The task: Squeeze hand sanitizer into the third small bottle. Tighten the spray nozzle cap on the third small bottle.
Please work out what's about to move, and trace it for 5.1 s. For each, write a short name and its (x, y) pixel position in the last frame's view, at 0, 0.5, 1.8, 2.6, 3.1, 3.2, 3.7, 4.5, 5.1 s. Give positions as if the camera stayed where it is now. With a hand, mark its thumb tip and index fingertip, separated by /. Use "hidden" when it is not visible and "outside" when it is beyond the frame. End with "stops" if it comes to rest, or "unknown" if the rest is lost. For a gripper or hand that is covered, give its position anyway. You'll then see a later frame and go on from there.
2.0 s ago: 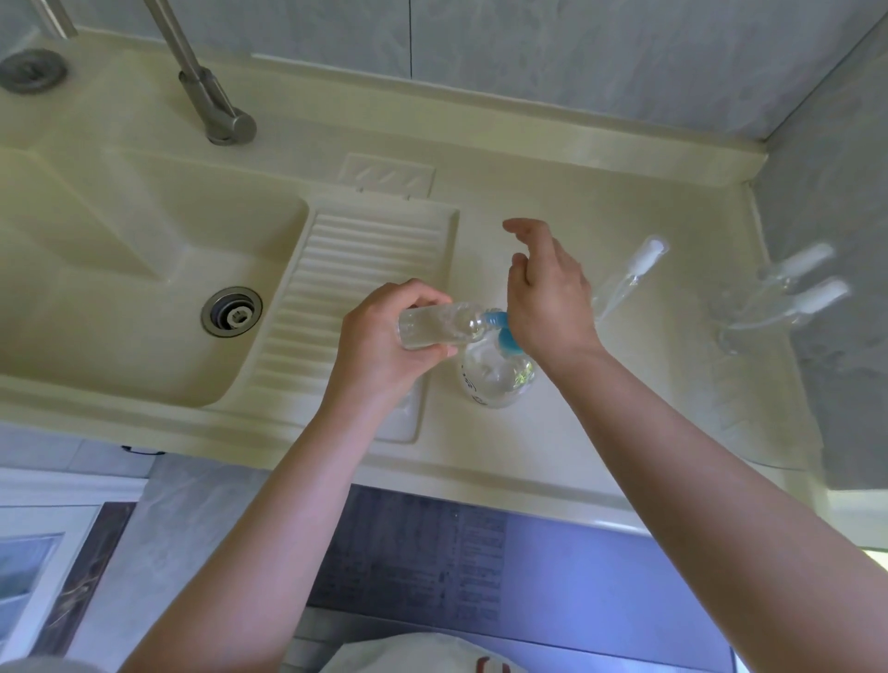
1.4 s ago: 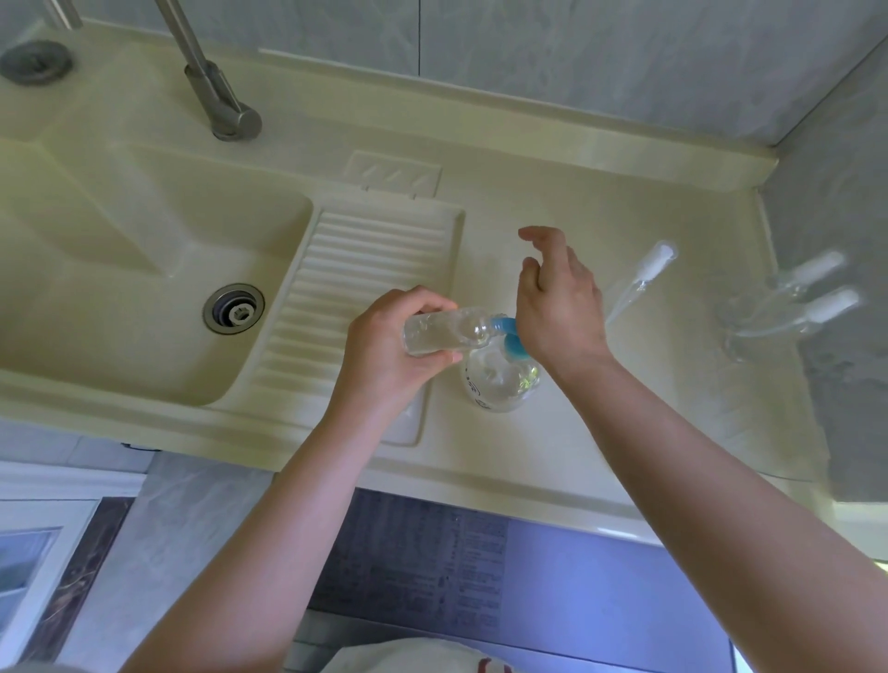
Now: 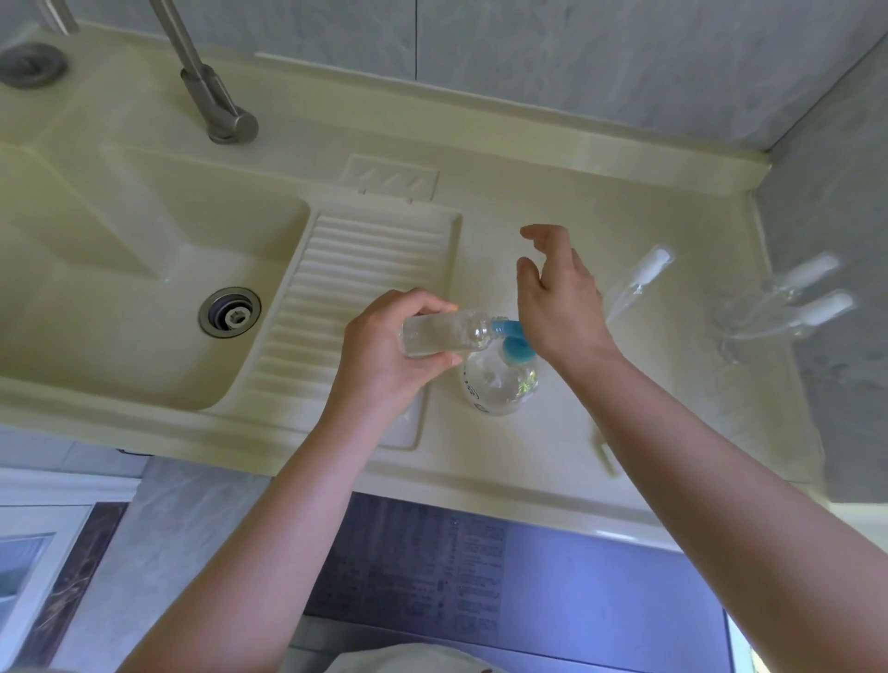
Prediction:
small clear plastic bottle: (447, 333) (448, 336) (447, 339) (444, 375) (476, 419) (480, 424) (490, 436) (492, 413) (477, 395)
white spray nozzle cap with tube: (608, 454) (608, 454) (608, 454) (608, 454) (608, 454) (608, 454) (620, 457) (714, 357) outside
left hand: (461, 359)/(453, 314) (463, 360)/(453, 318) (461, 364)/(451, 324) (471, 401)/(444, 371) (493, 452)/(466, 420) (490, 457)/(467, 426) (506, 471)/(481, 437) (526, 443)/(488, 403) (523, 428)/(478, 375)
right hand: (533, 263)/(527, 235) (532, 259)/(524, 221) (530, 276)/(517, 243) (610, 351)/(616, 311) (599, 438)/(623, 412) (592, 451)/(617, 423) (605, 466)/(619, 435) (682, 344)/(712, 332) outside/(875, 299)

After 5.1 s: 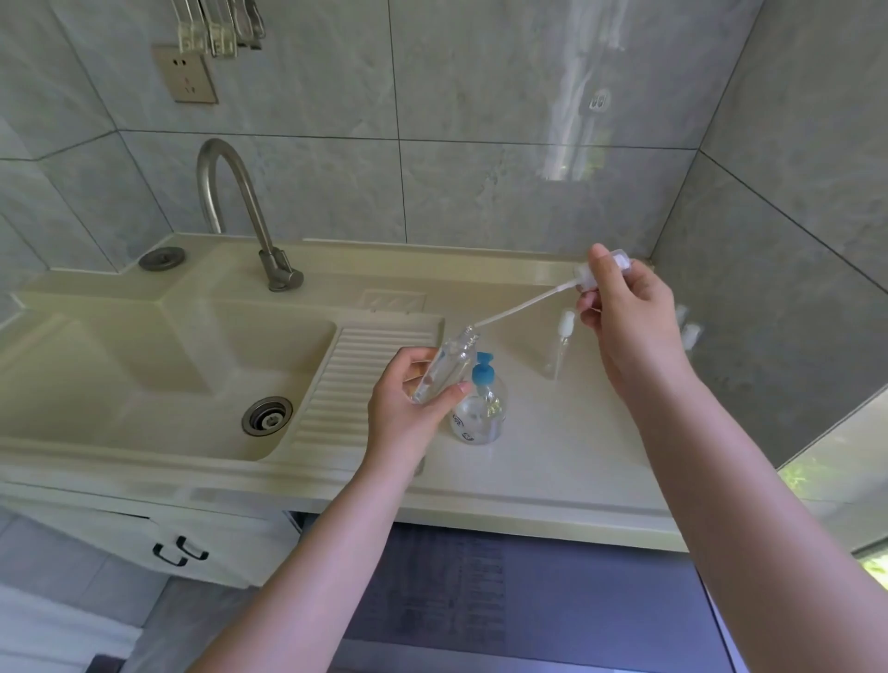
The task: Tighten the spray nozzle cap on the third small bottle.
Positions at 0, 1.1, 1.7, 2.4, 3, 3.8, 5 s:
small clear plastic bottle: (444, 368) (481, 360) (490, 356) (498, 364) (507, 376) (544, 391) (700, 392)
white spray nozzle cap with tube: (602, 269) (509, 289) (507, 274) (518, 293) (524, 295) (563, 313) (735, 354)
left hand: (471, 383)/(444, 358) (496, 365)/(492, 347) (506, 360)/(496, 337) (517, 369)/(501, 349) (526, 374)/(513, 355) (554, 383)/(560, 366) (649, 418)/(653, 394)
right hand: (597, 247)/(592, 277) (519, 299)/(490, 263) (535, 226)/(507, 232) (482, 311)/(518, 248) (517, 302)/(565, 207) (534, 332)/(585, 256) (709, 374)/(726, 379)

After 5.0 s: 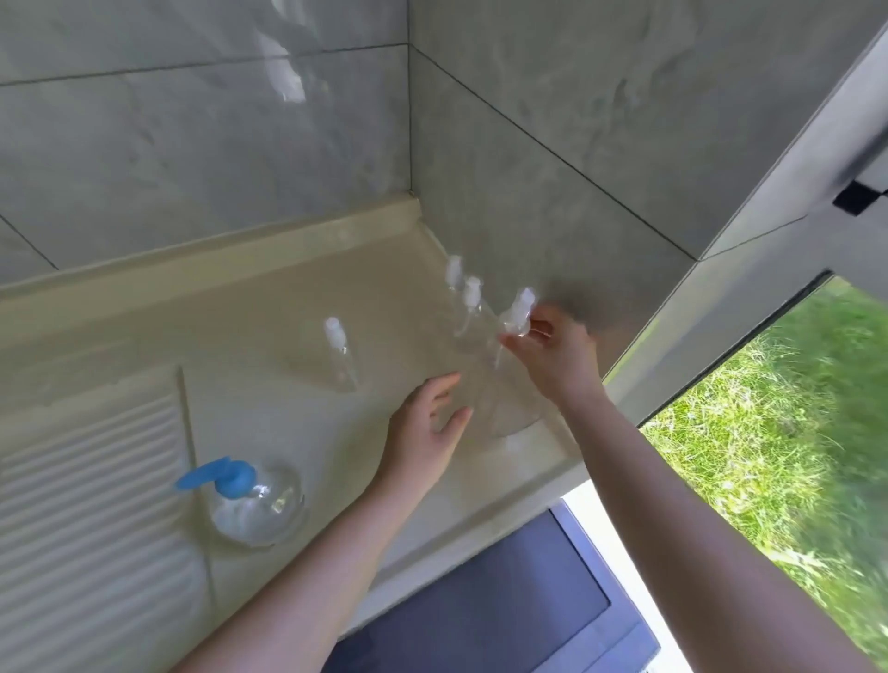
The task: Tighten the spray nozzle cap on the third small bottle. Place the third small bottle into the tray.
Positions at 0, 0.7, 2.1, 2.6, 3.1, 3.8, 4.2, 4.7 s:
small clear plastic bottle: (502, 364) (485, 372) hidden (488, 355) stops
white spray nozzle cap with tube: (520, 311) (497, 323) hidden (496, 319) stops
small clear plastic bottle: (344, 368) (344, 368) (344, 368) (344, 368) (348, 366) (349, 449) (348, 509) (322, 539)
white spray nozzle cap with tube: (334, 332) (334, 332) (334, 332) (334, 332) (335, 335) (335, 385) (345, 465) (314, 486)
left hand: (465, 411)/(460, 378) (463, 404)/(463, 373) (395, 401)/(386, 363) (345, 429)/(300, 385) (343, 428)/(308, 389) (379, 462)/(361, 440) (385, 557)/(343, 548) (362, 574)/(335, 582)
right hand: (504, 337)/(520, 335) (485, 348)/(494, 338) (438, 337)/(451, 268) (335, 357)/(323, 306) (338, 357)/(317, 312) (325, 410)/(285, 354) (298, 492)/(326, 435) (316, 503)/(334, 393)

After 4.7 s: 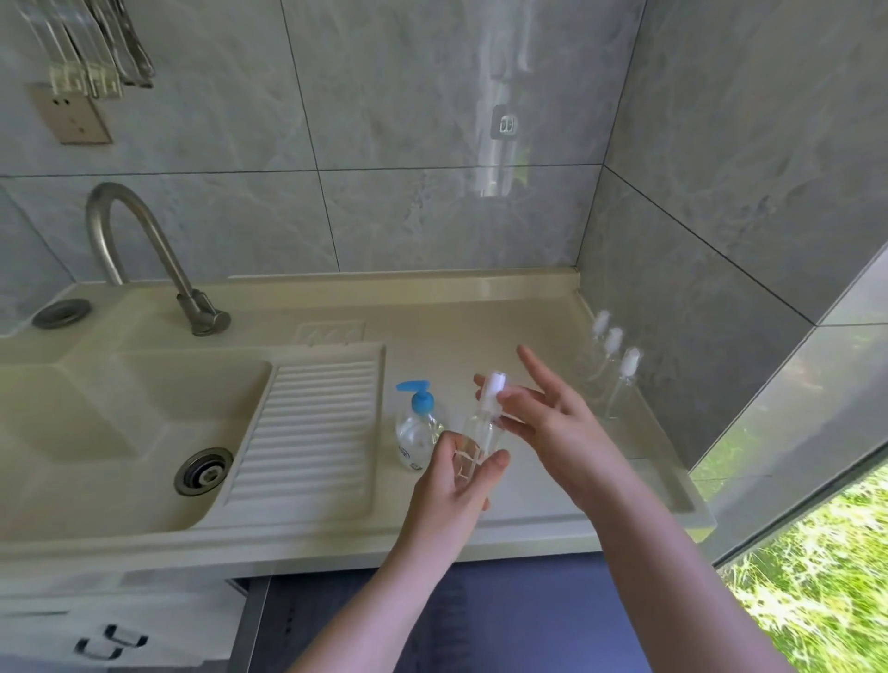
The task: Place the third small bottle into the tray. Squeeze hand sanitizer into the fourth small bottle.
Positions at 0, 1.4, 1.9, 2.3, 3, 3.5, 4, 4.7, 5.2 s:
small clear plastic bottle: (475, 445) (473, 429) (478, 425) (474, 427) (448, 437) (416, 440) (376, 444) (369, 420) (373, 412)
white spray nozzle cap with tube: (493, 390) (502, 360) (501, 358) (514, 343) (606, 384) (533, 465) (512, 462) (500, 463) (500, 463)
left hand: (507, 451)/(484, 459) (505, 432)/(481, 439) (504, 430)/(478, 435) (503, 434)/(478, 438) (472, 444)/(455, 453) (439, 446)/(428, 452) (401, 450)/(392, 444) (384, 433)/(369, 404) (386, 426)/(373, 395)
right hand: (497, 392)/(516, 345) (481, 373)/(519, 318) (490, 360)/(531, 302) (497, 359)/(517, 313) (585, 382)/(613, 370) (525, 463)/(534, 459) (506, 469)/(519, 459) (409, 350)/(401, 366) (403, 357)/(397, 377)

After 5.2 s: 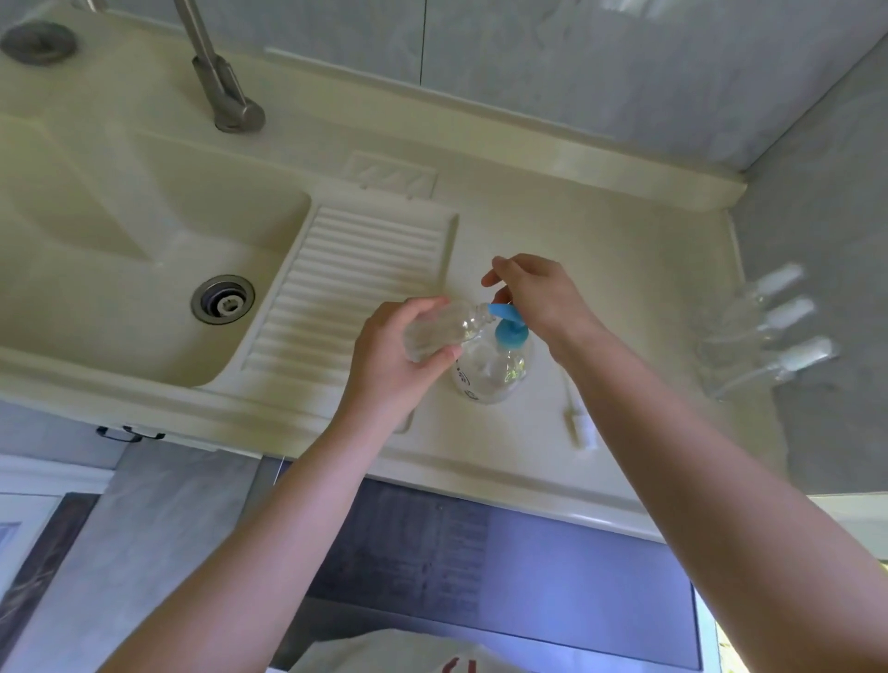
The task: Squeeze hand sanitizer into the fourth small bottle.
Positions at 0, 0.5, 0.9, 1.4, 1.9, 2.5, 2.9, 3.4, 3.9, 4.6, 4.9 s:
left hand: (456, 349)/(447, 300) (459, 347)/(454, 299) (458, 343)/(458, 293) (457, 340)/(459, 291) (457, 339)/(459, 288) (455, 342)/(460, 293) (458, 340)/(461, 291) (456, 338)/(460, 289) stops
right hand: (500, 257)/(483, 282) (508, 264)/(489, 271) (516, 264)/(492, 270) (517, 250)/(499, 257) (524, 251)/(506, 255) (526, 254)/(508, 258) (524, 243)/(511, 247) (522, 245)/(515, 247) (527, 239)/(519, 242) (533, 264)/(520, 263) (538, 240)/(527, 239)

